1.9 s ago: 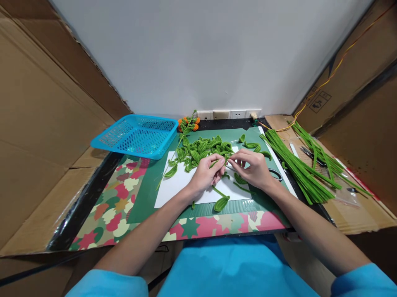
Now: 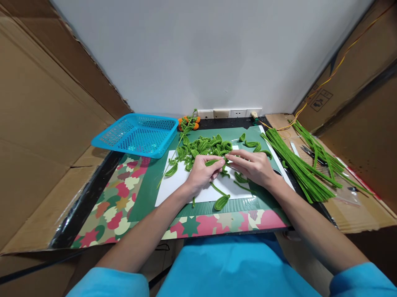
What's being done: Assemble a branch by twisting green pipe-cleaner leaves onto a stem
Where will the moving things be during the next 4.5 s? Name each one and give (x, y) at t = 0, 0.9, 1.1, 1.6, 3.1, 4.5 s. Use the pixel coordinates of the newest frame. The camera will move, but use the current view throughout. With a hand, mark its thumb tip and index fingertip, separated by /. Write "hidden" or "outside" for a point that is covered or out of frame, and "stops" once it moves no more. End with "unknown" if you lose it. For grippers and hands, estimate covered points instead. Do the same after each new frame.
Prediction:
green pipe-cleaner leaf: (213, 163) (213, 164) (212, 164) (224, 162) (223, 167) (224, 166)
left hand: (228, 161)/(226, 166) (230, 161)/(228, 167) (229, 161)/(225, 169) (220, 166)/(228, 165) stops
right hand: (231, 163)/(225, 159) (229, 161)/(228, 165) (226, 160)/(227, 166) (226, 160)/(231, 167) (225, 163)/(230, 170) (226, 161)/(229, 171)

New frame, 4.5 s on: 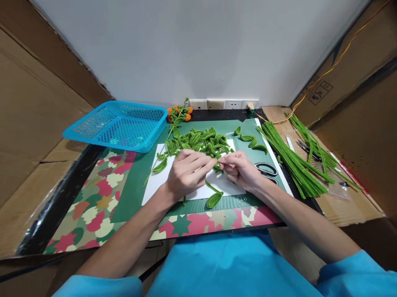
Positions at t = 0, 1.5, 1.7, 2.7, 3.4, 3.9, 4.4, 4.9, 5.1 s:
green pipe-cleaner leaf: (216, 163) (203, 161) (214, 157) (215, 151) (213, 153) (214, 150) (220, 155) (221, 157) (223, 158)
left hand: (212, 166)/(220, 165) (218, 157)/(219, 162) (213, 151)/(215, 161) (213, 148)/(210, 150) (211, 148)/(208, 150) (210, 146)/(213, 148) (219, 159)/(217, 160) (225, 167)/(219, 163) (227, 168)/(224, 170)
right hand: (219, 158)/(223, 169) (221, 159)/(220, 162) (224, 156)/(224, 163) (224, 152)/(224, 160) (219, 155)/(218, 158) (226, 155)/(221, 155) (230, 152)/(221, 147) (228, 153)/(217, 147) (229, 154)/(219, 150)

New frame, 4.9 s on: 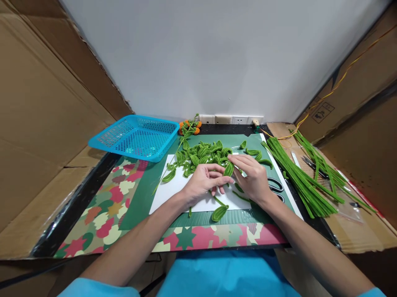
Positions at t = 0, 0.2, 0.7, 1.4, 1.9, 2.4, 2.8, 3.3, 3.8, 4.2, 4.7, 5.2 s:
green pipe-cleaner leaf: (229, 169) (230, 170) (232, 171) (225, 167) (224, 167) (222, 168) (222, 169) (222, 169) (223, 166) (223, 166) (231, 161) (232, 169)
left hand: (233, 179)/(227, 175) (235, 180)/(232, 182) (237, 181)/(232, 178) (228, 168)/(226, 167) (226, 166)/(223, 164) (223, 169)/(221, 166) (223, 168)/(221, 168) (223, 168)/(223, 167) (219, 159)/(221, 157) (224, 163)/(221, 159) (229, 170)/(226, 167) (234, 176)/(232, 177)
right hand: (235, 166)/(225, 160) (237, 166)/(227, 162) (238, 167)/(225, 161) (228, 164)/(227, 162) (224, 167)/(223, 169) (223, 172)/(221, 173) (223, 173)/(221, 179) (223, 174)/(221, 179) (225, 171)/(225, 172) (225, 170)/(225, 168) (237, 159)/(234, 152) (237, 165)/(228, 161)

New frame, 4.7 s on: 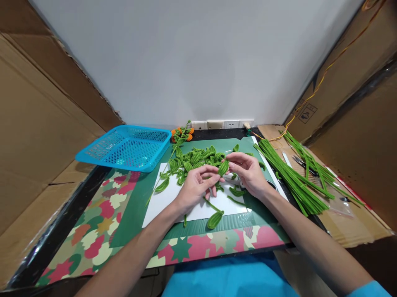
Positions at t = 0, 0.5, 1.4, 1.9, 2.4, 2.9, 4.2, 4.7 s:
green pipe-cleaner leaf: (223, 167) (226, 175) (225, 174) (225, 170) (224, 169) (221, 173) (220, 170) (204, 170)
left hand: (222, 176)/(220, 173) (227, 183)/(226, 183) (228, 181)/(219, 185) (227, 178)/(219, 180) (224, 175)/(225, 179) (226, 179)/(223, 185) (217, 175)/(215, 176) (205, 163)/(207, 174)
right hand: (229, 165)/(226, 159) (231, 171)/(221, 168) (227, 171)/(219, 168) (227, 167)/(219, 164) (229, 169)/(220, 164) (227, 175)/(218, 173) (225, 169)/(233, 180) (235, 165)/(235, 169)

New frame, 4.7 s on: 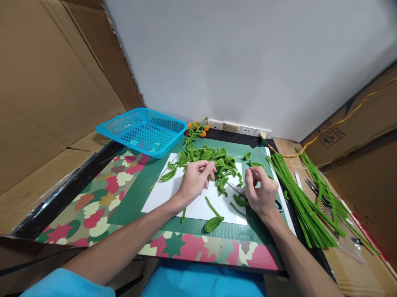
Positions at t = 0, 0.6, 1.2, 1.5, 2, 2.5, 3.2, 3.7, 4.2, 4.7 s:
green pipe-cleaner leaf: (214, 169) (211, 166) (212, 168) (213, 169) (215, 171) (222, 177) (225, 177) (223, 174) stops
short green pipe-cleaner piece: (184, 214) (184, 214) (182, 203) (184, 204) (220, 170) (231, 169) (233, 166) (234, 164) stops
green pipe-cleaner leaf: (213, 224) (213, 224) (203, 237) (206, 236) stops
left hand: (216, 162)/(216, 173) (213, 162)/(213, 167) (205, 157)/(210, 162) (203, 156)/(208, 164) (219, 169)/(210, 182) (226, 171)/(220, 183) (226, 174)/(223, 183) (224, 170)/(222, 181) (224, 170)/(221, 180) (224, 169)/(220, 176)
right hand: (247, 172)/(246, 176) (234, 180)/(238, 193) (185, 214)/(188, 212) (193, 198)/(192, 200) (224, 179)/(221, 170) (227, 173)/(224, 172) (232, 166)/(226, 167) (234, 165)/(228, 163) (237, 163)/(229, 164) (237, 163)/(231, 164)

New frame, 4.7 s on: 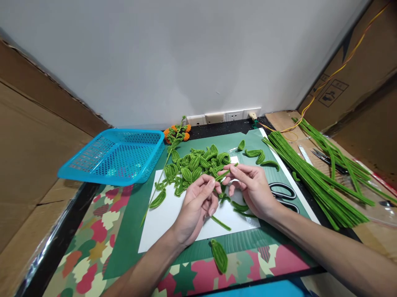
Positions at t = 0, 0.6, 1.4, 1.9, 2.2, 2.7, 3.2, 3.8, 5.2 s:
short green pipe-cleaner piece: (226, 172) (228, 173) (226, 173) (216, 177) (214, 180) (218, 182) (219, 183) (221, 180) (220, 195)
left hand: (216, 179)/(215, 187) (223, 185)/(222, 193) (227, 188)/(225, 196) (219, 186)/(218, 190) (218, 185)/(216, 186) (217, 184)/(215, 187) (223, 187)/(217, 184) (223, 185)/(218, 185) (212, 178)/(213, 186)
right hand: (229, 168)/(222, 169) (226, 175)/(223, 174) (223, 178)/(219, 171) (227, 184)/(210, 178) (227, 186)/(210, 183) (226, 186)/(213, 189) (219, 186)/(216, 189) (219, 190)/(224, 186) (230, 191)/(218, 188)

